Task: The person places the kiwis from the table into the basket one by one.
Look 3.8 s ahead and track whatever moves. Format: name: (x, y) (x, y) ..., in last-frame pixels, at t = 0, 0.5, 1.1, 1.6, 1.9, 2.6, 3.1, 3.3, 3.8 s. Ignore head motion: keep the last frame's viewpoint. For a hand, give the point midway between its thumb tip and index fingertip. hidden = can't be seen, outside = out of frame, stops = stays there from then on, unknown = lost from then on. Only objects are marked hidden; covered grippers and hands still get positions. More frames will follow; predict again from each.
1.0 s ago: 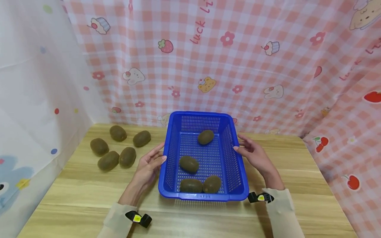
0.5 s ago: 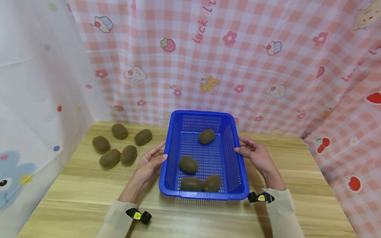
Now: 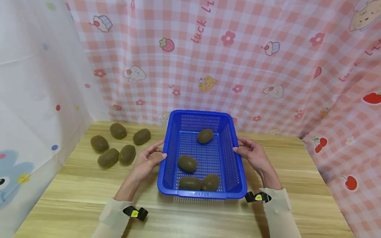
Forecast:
left hand: (166, 147) (166, 144) (154, 142) (134, 142) (126, 143) (115, 151) (114, 154) stops

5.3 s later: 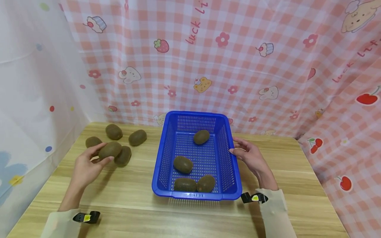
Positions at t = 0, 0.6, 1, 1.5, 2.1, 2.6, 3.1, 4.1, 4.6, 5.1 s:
brown kiwi: (110, 151) (120, 146) (125, 141) (134, 135) (153, 128) (166, 123) (176, 123) (212, 169) stops
left hand: (114, 148) (123, 143) (128, 138) (136, 133) (154, 127) (166, 123) (177, 123) (177, 117) (167, 114) (153, 117)

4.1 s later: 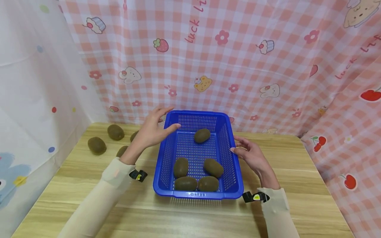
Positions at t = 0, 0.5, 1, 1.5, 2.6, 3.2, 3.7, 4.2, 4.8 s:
brown kiwi: (123, 153) (123, 153) (123, 153) (123, 153) (123, 153) (125, 153) (127, 154) (130, 149) (132, 144)
left hand: (177, 116) (167, 114) (153, 116) (141, 122) (130, 142) (131, 149) (133, 148) (135, 144) (137, 139)

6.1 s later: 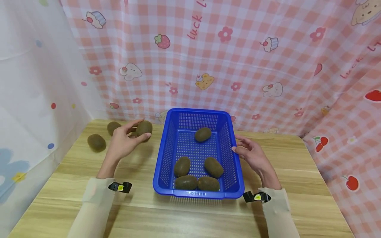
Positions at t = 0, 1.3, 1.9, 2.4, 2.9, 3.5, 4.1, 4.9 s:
brown kiwi: (144, 130) (171, 121) (180, 129) (179, 144) stops
left hand: (149, 126) (178, 120) (183, 122) (174, 115) (162, 109) (145, 111) (125, 115) (106, 124)

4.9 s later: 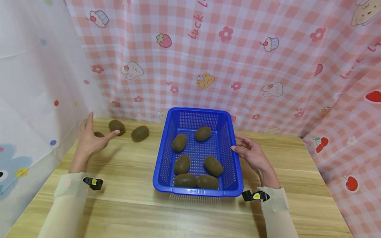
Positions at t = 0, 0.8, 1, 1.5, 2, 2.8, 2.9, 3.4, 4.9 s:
brown kiwi: (98, 137) (97, 139) (97, 139) (99, 139) (103, 135) (114, 127) (115, 126) (124, 123) (152, 120)
left hand: (108, 122) (102, 133) (103, 134) (105, 134) (109, 130) (120, 123) (121, 123) (130, 120) (157, 119)

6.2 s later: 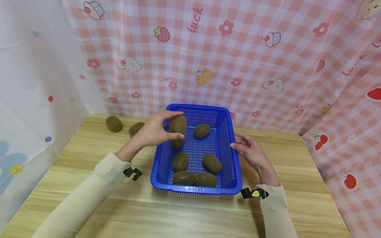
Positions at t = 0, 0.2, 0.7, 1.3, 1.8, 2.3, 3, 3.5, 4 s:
brown kiwi: (177, 126) (179, 128) (212, 138) stops
left hand: (183, 125) (184, 127) (178, 120) (164, 111) (154, 112) (149, 117) (144, 122) stops

